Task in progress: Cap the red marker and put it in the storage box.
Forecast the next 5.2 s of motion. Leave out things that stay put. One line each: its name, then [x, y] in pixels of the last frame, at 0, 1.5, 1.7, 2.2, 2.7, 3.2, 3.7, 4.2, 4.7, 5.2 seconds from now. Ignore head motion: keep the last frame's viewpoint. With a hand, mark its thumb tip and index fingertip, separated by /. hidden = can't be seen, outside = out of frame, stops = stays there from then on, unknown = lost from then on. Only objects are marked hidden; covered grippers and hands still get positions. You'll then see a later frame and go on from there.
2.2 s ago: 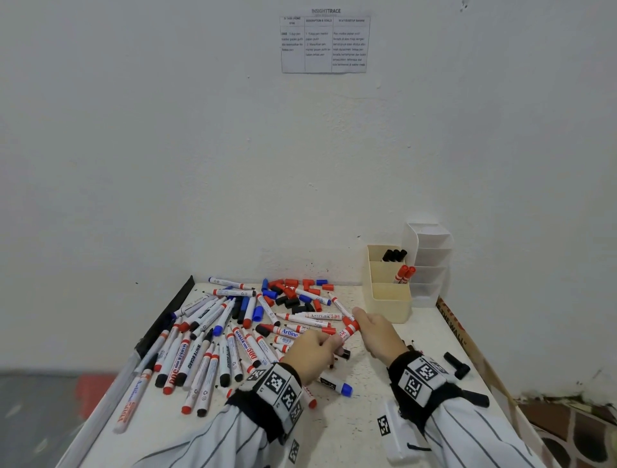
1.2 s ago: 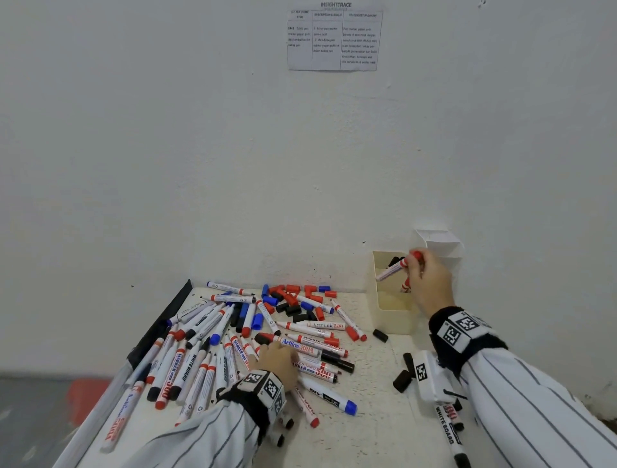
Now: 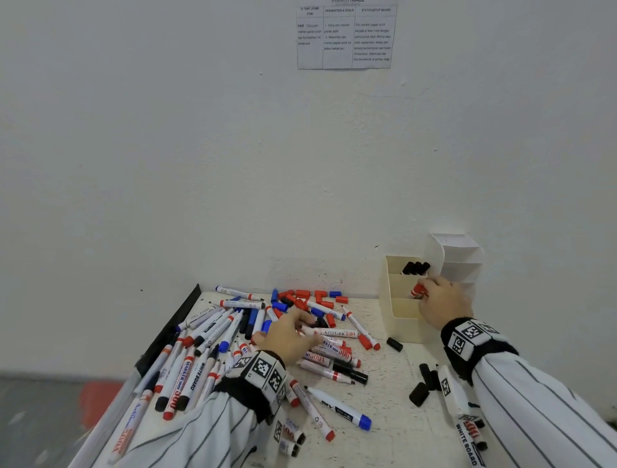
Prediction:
slim black-tipped marker: [310, 332] [305, 374] [322, 381] [332, 392] [340, 396] [353, 319] [407, 263] [400, 264] stops
black marker cap: [342, 369] [359, 352] [350, 362] [351, 379] [352, 383] [372, 297] [421, 248] [408, 250] [401, 267] [401, 265]
slim red marker: [313, 412] [313, 412] [313, 412] [313, 412] [313, 412] [313, 412] [313, 412] [313, 412] [314, 384] [294, 359]
left hand: [325, 333]/[316, 324] [314, 374]/[311, 361] [323, 383]/[325, 370] [339, 382]/[341, 394] [345, 375]/[348, 405] [303, 372]/[303, 372] [314, 380]/[308, 374] [316, 374]/[308, 367] [310, 345]/[304, 349] [297, 330]/[292, 328]
right hand: [425, 296]/[419, 279] [357, 358]/[346, 347] [347, 366]/[339, 353] [346, 353]/[364, 386] [348, 354]/[357, 387] [372, 282]/[369, 296] [420, 248]/[418, 244] [408, 251]/[407, 244] [409, 270]/[402, 262] [348, 335]/[335, 338]

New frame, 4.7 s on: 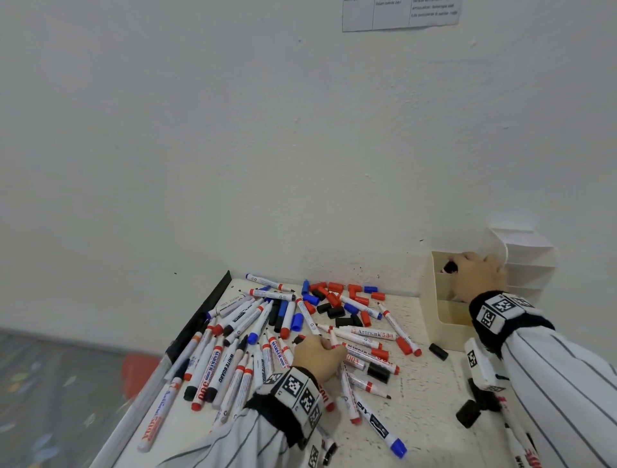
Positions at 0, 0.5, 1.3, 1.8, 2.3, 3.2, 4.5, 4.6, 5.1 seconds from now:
slim red marker: [347, 389] [326, 359] [328, 343] [340, 349] [357, 355] [372, 336] [458, 292] stops
red marker cap: [380, 354] [380, 354] [394, 356] [383, 329] [382, 339] [383, 325] [462, 288] stops
slim red marker: [365, 385] [365, 385] [365, 385] [365, 385] [365, 385] [365, 385] [331, 328] [317, 315] [309, 307]
left hand: [344, 347]/[338, 351] [330, 329]/[325, 326] [333, 346]/[330, 329] [343, 348]/[345, 339] [349, 355]/[355, 344] [376, 334]/[384, 351] [311, 344]/[312, 340] [304, 336]/[306, 343] [307, 321]/[313, 340]
right hand: [461, 269]/[452, 260] [387, 339]/[371, 340] [396, 354]/[394, 351] [382, 328]/[366, 316] [382, 337]/[369, 328] [379, 307]/[378, 326] [466, 287]/[462, 283] [459, 286]/[458, 286] [402, 342]/[410, 346]

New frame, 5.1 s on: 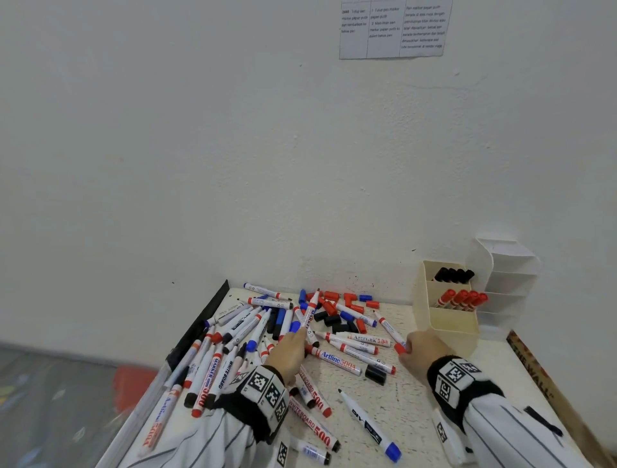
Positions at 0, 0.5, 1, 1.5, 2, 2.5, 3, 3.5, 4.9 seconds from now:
slim red marker: [308, 314] [330, 335] [339, 341] [341, 342] [346, 348] [358, 349] [366, 350] [422, 282] [439, 297]
red marker cap: [401, 348] [394, 333] [371, 326] [372, 324] [368, 334] [373, 340] [378, 337] [439, 261] [442, 293]
thick red Artline marker: [336, 361] [336, 361] [336, 361] [336, 361] [336, 361] [336, 361] [336, 361] [336, 361] [321, 334]
left hand: [305, 327]/[312, 346] [319, 343]/[324, 343] [323, 348]/[331, 343] [324, 348]/[332, 341] [329, 350]/[338, 346] [354, 350]/[355, 367] [363, 344]/[366, 371] [340, 361]/[339, 348] [329, 349]/[328, 344]
right hand: [397, 348]/[404, 352] [386, 334]/[385, 330] [373, 327]/[359, 316] [374, 324]/[367, 316] [367, 335]/[360, 326] [373, 314]/[377, 342] [376, 313]/[379, 338] [433, 261]/[429, 258] [445, 297]/[441, 291]

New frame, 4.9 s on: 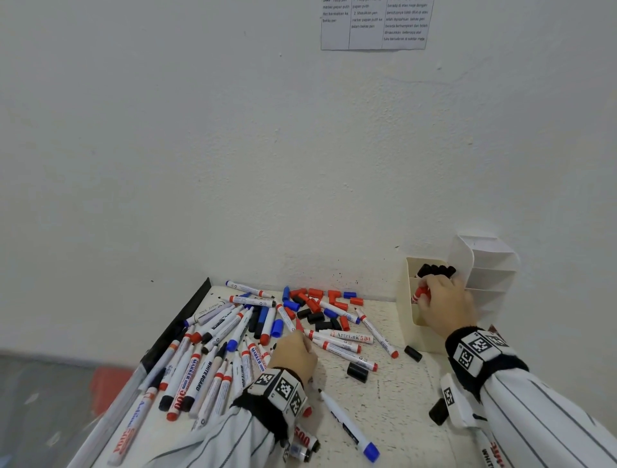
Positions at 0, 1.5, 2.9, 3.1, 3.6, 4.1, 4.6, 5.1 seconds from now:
thick red Artline marker: [300, 333] [273, 332] [270, 338] [269, 339] [285, 338] [314, 353] [325, 357] [342, 356]
large red marker cap: hidden hidden hidden [304, 281] [312, 306] [334, 335] [338, 349] [354, 346]
left hand: [310, 348]/[310, 342] [274, 336]/[269, 330] [272, 340]/[271, 340] [270, 340]/[270, 339] [286, 339]/[286, 329] [314, 353]/[319, 339] [322, 357]/[329, 358] [339, 351]/[342, 372]
right hand: [427, 294]/[423, 287] [326, 351]/[323, 352] [297, 298]/[302, 302] [304, 288]/[303, 284] [314, 308]/[302, 304] [333, 337]/[328, 334] [338, 326]/[343, 346] [354, 320]/[361, 354]

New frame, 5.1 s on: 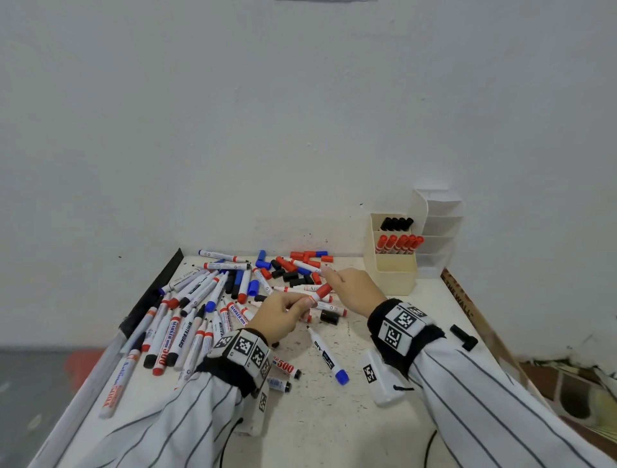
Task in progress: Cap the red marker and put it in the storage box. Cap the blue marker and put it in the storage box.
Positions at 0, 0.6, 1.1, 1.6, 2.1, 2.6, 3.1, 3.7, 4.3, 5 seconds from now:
thick red Artline marker: [313, 298] [366, 305] [405, 222] [412, 219] [411, 223] [407, 228] [406, 233] stops
large red marker cap: [324, 290] [382, 283] [428, 207] [426, 205] [415, 221] [409, 226] stops
blue whiteboard marker: [328, 356] [328, 356] [340, 361] [323, 341] [295, 310] [276, 308] [224, 304] [223, 307] [280, 337] [316, 321]
blue marker cap: [253, 288] [253, 288] [253, 288] [253, 288] [253, 288] [253, 288] [253, 288] [252, 281] [304, 280] [335, 305]
left hand: [311, 295]/[314, 312] [352, 296]/[355, 299] [343, 337]/[338, 338] [324, 307]/[321, 310] [297, 306]/[291, 283] [278, 303]/[273, 291] [218, 301]/[217, 290] [221, 305]/[216, 295] [280, 336]/[279, 332] [320, 325]/[323, 310]
right hand: [323, 267]/[331, 295] [383, 264]/[390, 285] [429, 203]/[427, 202] [429, 201]/[424, 198] [413, 222]/[411, 220] [406, 231]/[408, 227] [262, 274]/[265, 276] [252, 286]/[250, 277] [303, 282]/[299, 275] [336, 306]/[328, 295]

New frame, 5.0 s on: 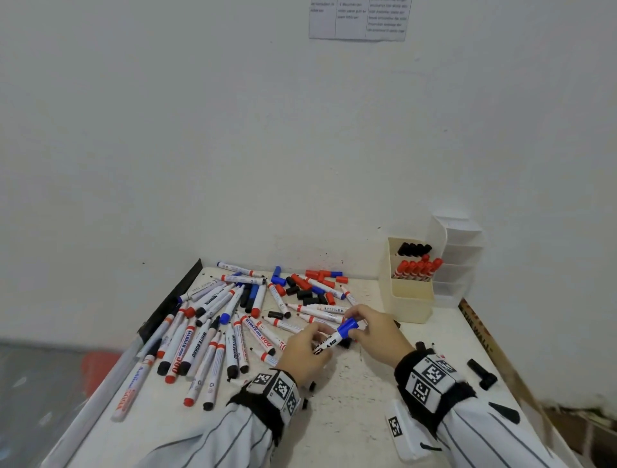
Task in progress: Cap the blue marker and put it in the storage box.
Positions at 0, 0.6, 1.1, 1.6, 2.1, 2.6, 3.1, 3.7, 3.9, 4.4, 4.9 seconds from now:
blue whiteboard marker: [328, 343] [329, 345] [330, 343] [329, 342] [328, 343] [331, 341] [329, 333] [327, 334] [325, 330] [322, 332] [328, 331]
blue marker cap: [348, 327] [351, 333] [351, 335] [346, 331] [343, 332] [344, 330] [341, 320] [343, 320] [340, 314] [339, 316] [341, 320]
left hand: [332, 347]/[336, 332] [337, 344]/[336, 337] [339, 343]/[337, 339] [336, 334]/[336, 341] [336, 334]/[338, 353] [336, 331]/[337, 356] [333, 326]/[338, 344] [338, 328]/[338, 343] [335, 325]/[336, 339] [333, 325]/[333, 313] [332, 328]/[339, 341]
right hand: [349, 328]/[342, 317] [353, 330]/[343, 319] [355, 311]/[351, 332] [345, 311]/[340, 330] [344, 312]/[344, 332] [341, 309]/[337, 326] [337, 300]/[335, 315] [340, 305]/[343, 318] [341, 300]/[335, 311] [338, 298]/[345, 319] [339, 300]/[348, 319]

